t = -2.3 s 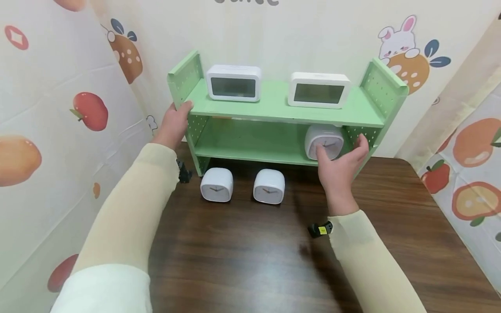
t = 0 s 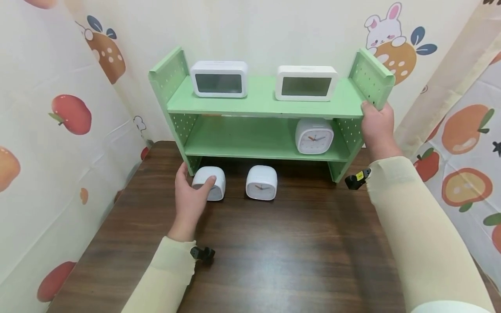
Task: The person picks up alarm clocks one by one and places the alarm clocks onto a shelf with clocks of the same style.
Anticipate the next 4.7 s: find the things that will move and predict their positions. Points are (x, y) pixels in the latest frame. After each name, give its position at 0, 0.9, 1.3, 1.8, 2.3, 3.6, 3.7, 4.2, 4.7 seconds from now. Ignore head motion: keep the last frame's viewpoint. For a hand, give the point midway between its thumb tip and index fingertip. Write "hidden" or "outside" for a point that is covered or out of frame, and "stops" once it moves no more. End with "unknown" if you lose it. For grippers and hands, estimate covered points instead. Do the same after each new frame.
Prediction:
white rounded analog alarm clock: (209, 183) (208, 183) (209, 183) (208, 181) (209, 182) (223, 160) (227, 156) (241, 141) (249, 135)
left hand: (197, 169) (202, 178) (207, 180) (207, 180) (208, 180) (222, 158) (226, 154) (241, 138) (250, 131)

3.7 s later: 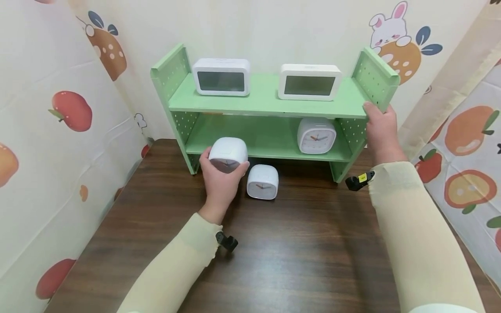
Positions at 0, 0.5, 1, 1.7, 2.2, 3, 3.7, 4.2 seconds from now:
white rounded analog alarm clock: (229, 156) (243, 141) (251, 134) (264, 131) (269, 132) stops
left hand: (227, 153) (243, 137) (252, 130) (265, 125) (271, 126) (251, 126) (254, 143) (262, 164)

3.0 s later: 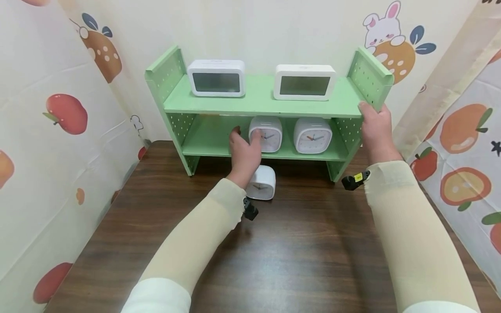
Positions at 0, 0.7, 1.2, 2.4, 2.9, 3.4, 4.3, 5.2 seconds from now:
white rounded analog alarm clock: (261, 183) (261, 183) (261, 183) (260, 181) (261, 180) (260, 179) (241, 167) (212, 144)
left hand: (247, 126) (250, 143) (258, 164) (261, 177) (262, 179) (262, 179) (241, 166) (212, 139)

